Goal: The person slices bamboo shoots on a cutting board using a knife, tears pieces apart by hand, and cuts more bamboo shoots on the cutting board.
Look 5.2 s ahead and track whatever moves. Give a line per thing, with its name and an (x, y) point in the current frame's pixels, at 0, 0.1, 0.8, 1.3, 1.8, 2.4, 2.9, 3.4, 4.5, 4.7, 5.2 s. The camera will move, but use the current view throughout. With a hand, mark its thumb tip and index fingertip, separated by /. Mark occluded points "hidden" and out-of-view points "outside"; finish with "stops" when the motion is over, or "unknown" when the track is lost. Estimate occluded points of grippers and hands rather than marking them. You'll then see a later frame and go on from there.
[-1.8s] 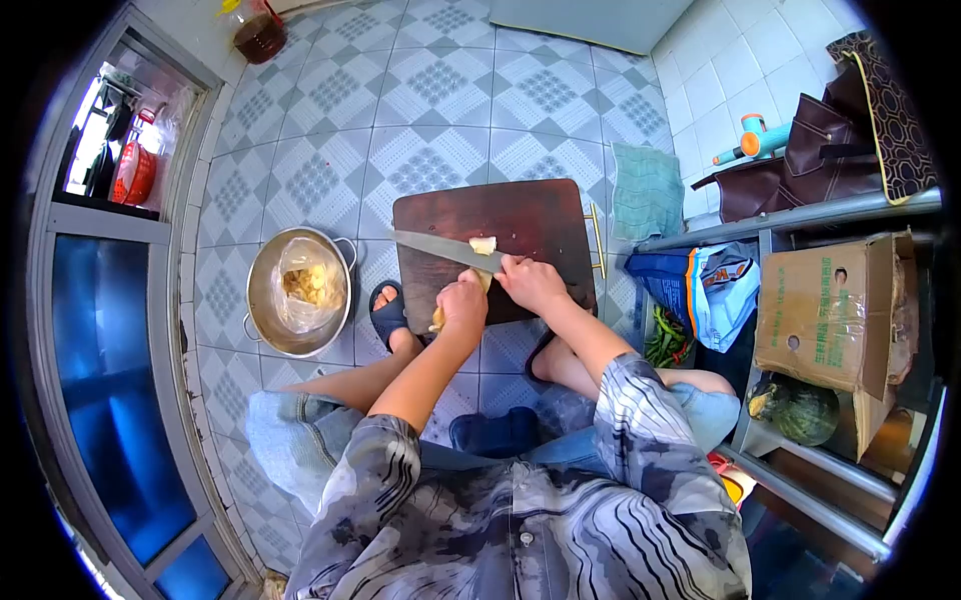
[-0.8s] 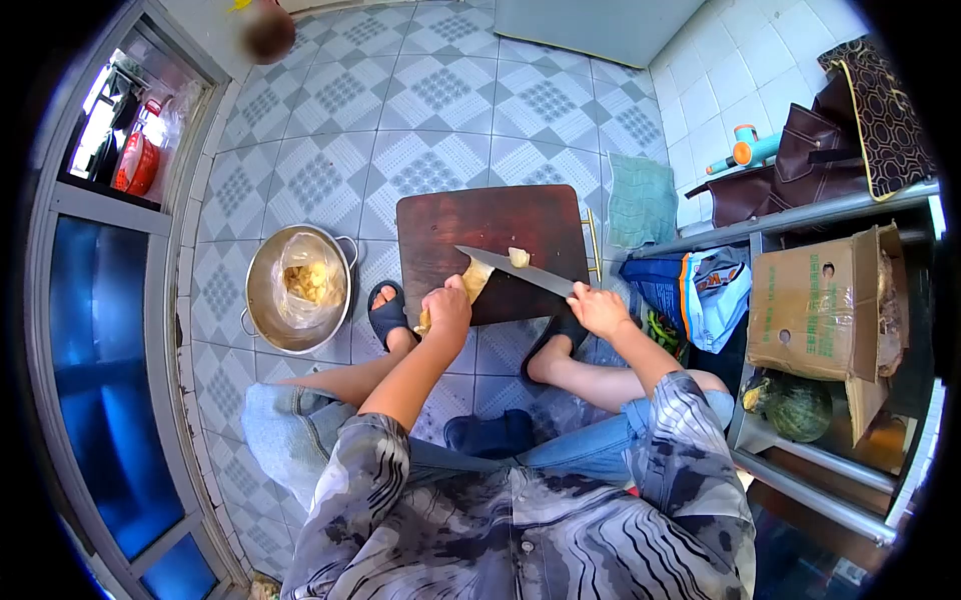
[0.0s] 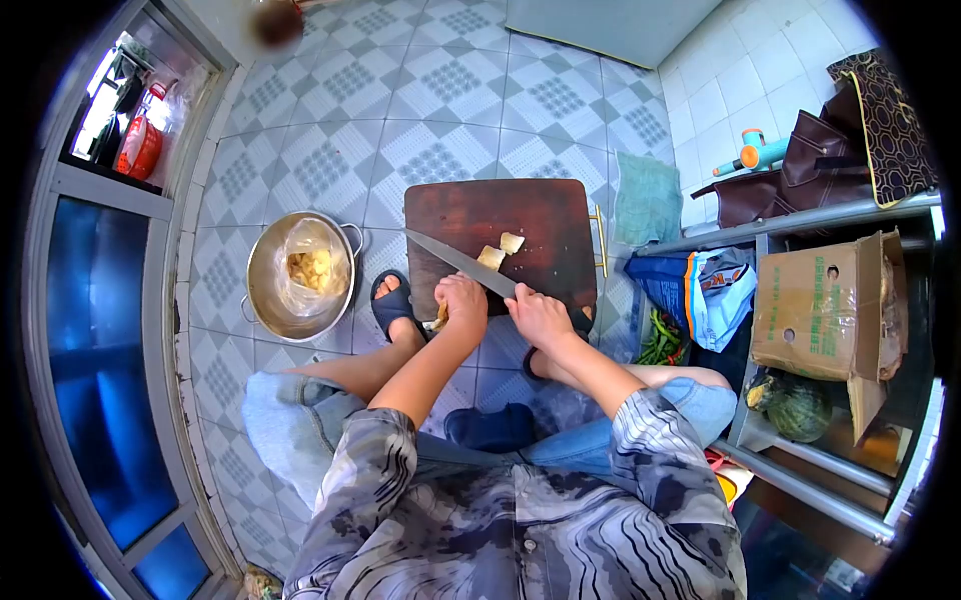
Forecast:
long kitchen knife: (471, 267) (473, 262) (475, 265) (496, 278) (510, 279) (511, 278) (469, 262) (512, 256) (447, 262) (483, 277) (459, 268)
long bamboo shoot: (467, 285) (470, 282) (477, 284) (477, 287) (474, 288) (467, 289) (461, 286) (451, 266) (463, 290) stops
left hand: (465, 289)/(454, 286) (470, 285)/(459, 281) (481, 287)/(470, 286) (475, 286)/(470, 289) (473, 286)/(467, 286) (464, 286)/(458, 286) (458, 285)/(450, 286) (452, 275)/(443, 268) (472, 295)/(464, 299) (465, 289)/(460, 294) (464, 292)/(459, 292)
right hand: (510, 300)/(526, 298) (512, 298)/(526, 298) (516, 302)/(532, 299) (538, 313)/(553, 307) (552, 311)/(567, 302) (554, 308)/(569, 298) (514, 288)/(529, 280) (557, 292)/(569, 293) (490, 291)/(505, 287) (527, 307)/(545, 299) (506, 294)/(521, 286)

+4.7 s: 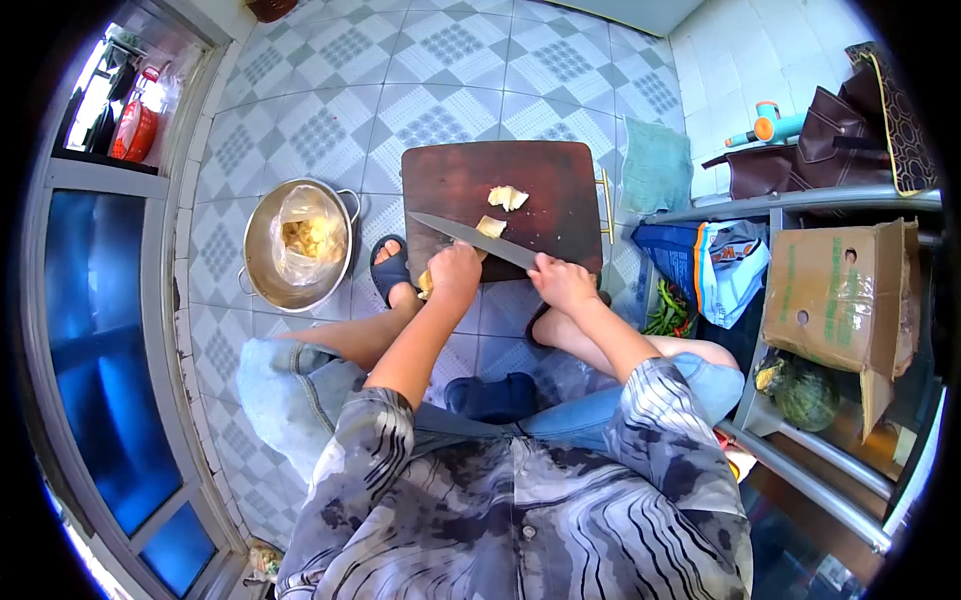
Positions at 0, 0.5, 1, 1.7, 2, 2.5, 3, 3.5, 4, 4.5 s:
long kitchen knife: (483, 242) (458, 232) (447, 228) (453, 228) (507, 240) (471, 242) (435, 228) (444, 230) (466, 236) (495, 243)
right hand: (530, 272)/(548, 265) (508, 259)/(523, 250) (492, 252)/(508, 244) (502, 255)/(517, 246) (559, 269)/(573, 264) (514, 280)/(530, 282) (476, 255)/(494, 251) (487, 260)/(505, 254) (509, 263)/(525, 253) (544, 271)/(557, 263)

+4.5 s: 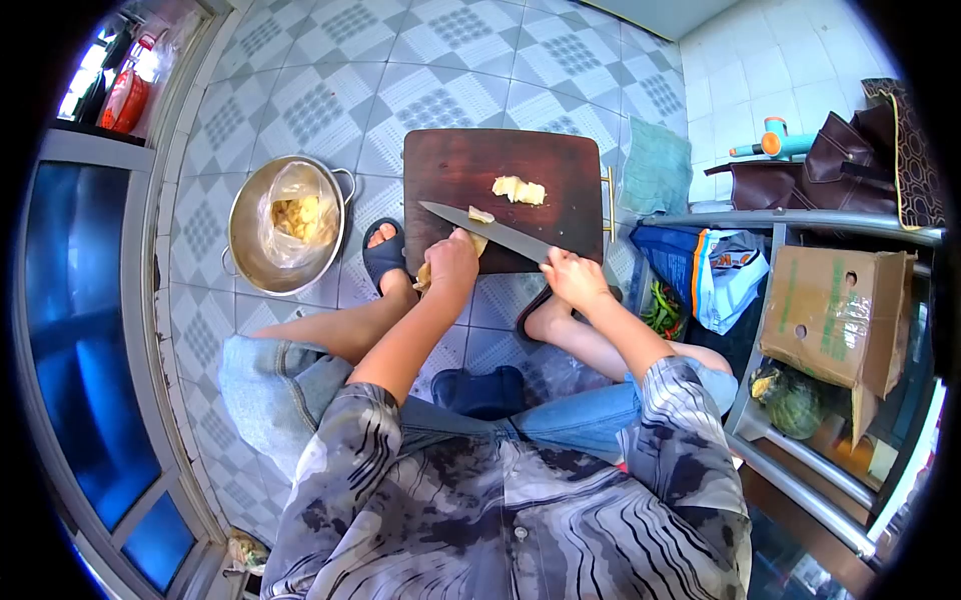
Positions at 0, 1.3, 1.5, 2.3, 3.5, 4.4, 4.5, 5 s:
long kitchen knife: (495, 234) (496, 203) (483, 223) (487, 237) (502, 243) (485, 229) (515, 238) (471, 219)
long bamboo shoot: (463, 247) (470, 235) (476, 240) (482, 250) (477, 250) stops
left hand: (460, 248)/(455, 249) (470, 234)/(459, 227) (475, 240)/(462, 230) (475, 252)/(462, 250) (472, 254)/(461, 250) (460, 252)/(449, 248) stops
right hand: (544, 267)/(558, 259) (543, 254)/(546, 264) (529, 266)/(542, 273) (531, 278)/(545, 279) (553, 279)/(568, 271) (536, 259)/(550, 248) (561, 267)/(576, 256) (521, 249)/(536, 242)

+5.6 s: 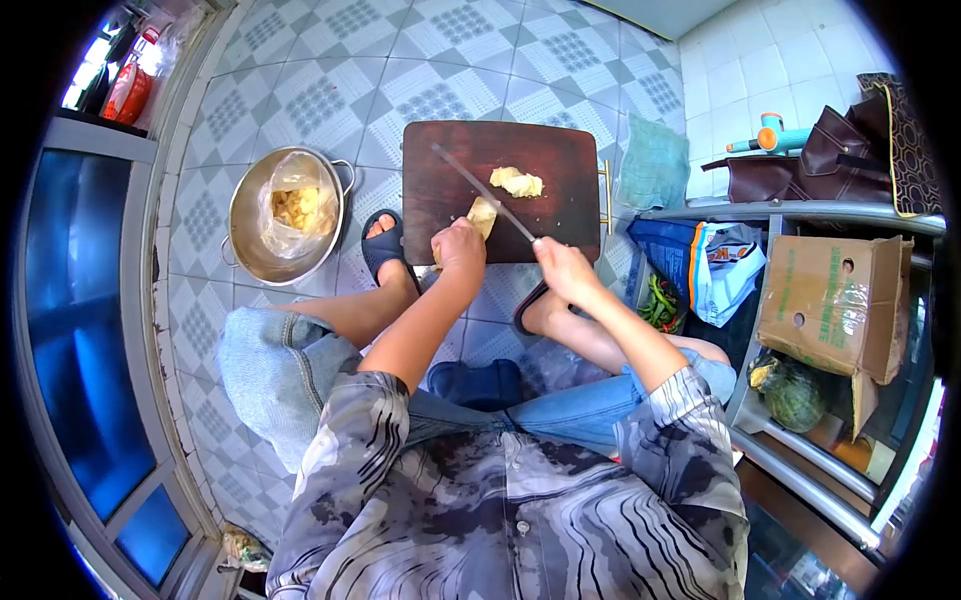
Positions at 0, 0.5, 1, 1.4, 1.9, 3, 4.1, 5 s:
long kitchen knife: (493, 199) (468, 222) (495, 234) (450, 215) (451, 214) (506, 227) (442, 202) (648, 159)
long bamboo shoot: (470, 228) (469, 234) (467, 236) (464, 235) (468, 238) (477, 238) (463, 240) (458, 189)
left hand: (466, 240)/(455, 234) (462, 239)/(452, 243) (461, 239)/(449, 242) (460, 244)/(448, 245) (464, 243)/(450, 243) (463, 243)/(451, 240) (466, 249)/(456, 246) (493, 196)/(485, 160)
right hand: (538, 243)/(543, 253) (510, 258)/(526, 257) (542, 267)/(556, 262) (497, 244)/(517, 234) (495, 242)/(513, 231) (554, 262)/(569, 253) (482, 233)/(499, 229) (678, 222)/(666, 241)

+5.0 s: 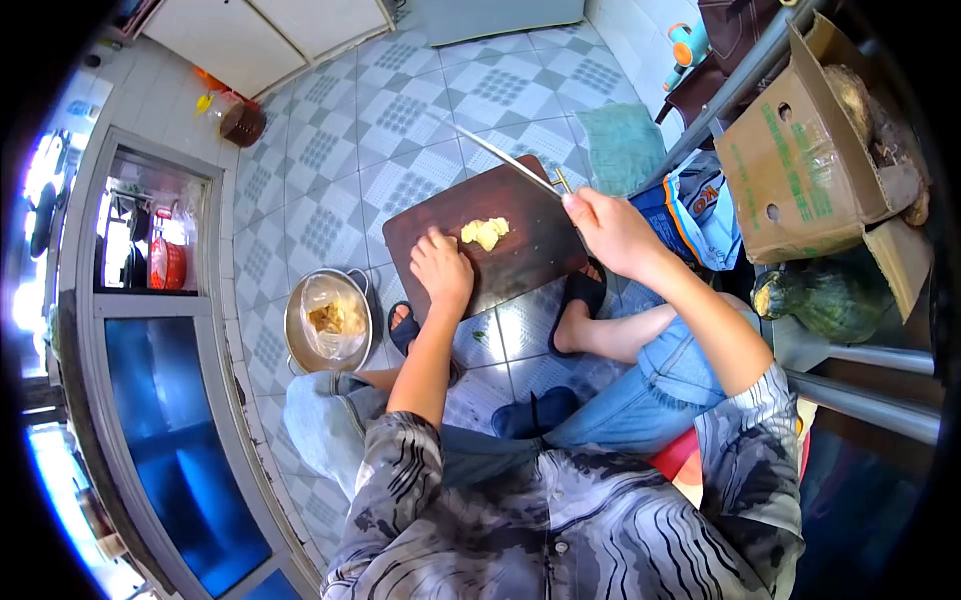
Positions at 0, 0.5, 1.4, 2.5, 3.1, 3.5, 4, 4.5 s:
long kitchen knife: (514, 163) (532, 148) (532, 149) (484, 122) (456, 143) (468, 162) (491, 203) (482, 239)
long bamboo shoot: (437, 258) (446, 273) (446, 273) (446, 273) (446, 273) (446, 273) (451, 264) (480, 269)
bunch of bamboo shoot slices: (483, 231) (494, 226) (482, 234) (368, 293) (331, 321) hidden hidden hidden
left hand: (455, 253)/(433, 229) (491, 233)/(495, 214) (469, 220)/(455, 217) (351, 280)/(352, 280) (308, 328)/(310, 331) (328, 287)/(315, 287) (461, 284)/(429, 276) (481, 283)/(472, 287)
right hand: (568, 199)/(584, 219) (584, 196)/(599, 210) (583, 200)/(598, 210) (545, 187)/(559, 213) (518, 202)/(534, 222) (521, 208)/(538, 224) (537, 232)/(557, 239) (528, 256)/(548, 259)

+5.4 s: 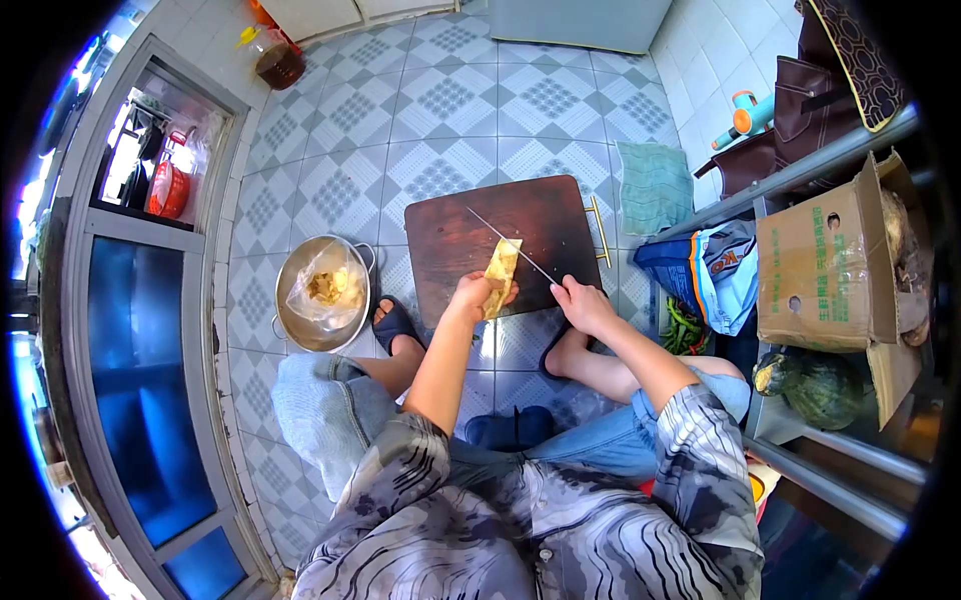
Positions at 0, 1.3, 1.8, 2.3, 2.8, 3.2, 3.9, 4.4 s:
long kitchen knife: (520, 252) (461, 271) (492, 277) (494, 276) (479, 272) (452, 268) (446, 265) (471, 279)
long bamboo shoot: (499, 276) (494, 288) (492, 283) (489, 286) (494, 287) (493, 288) (486, 295) (483, 283)
left hand: (502, 280)/(502, 277) (494, 290)/(494, 298) (487, 279)/(490, 287) (482, 278)/(488, 288) (486, 286)/(491, 301) (490, 293)/(492, 300) (483, 296)/(488, 309) (481, 288)/(486, 298)
right hand: (555, 288)/(567, 291) (506, 292)/(522, 290) (540, 299)/(554, 293) (541, 295)/(557, 281) (526, 291)/(541, 273) (502, 284)/(516, 270) (491, 284)/(505, 271) (514, 305)/(532, 301)

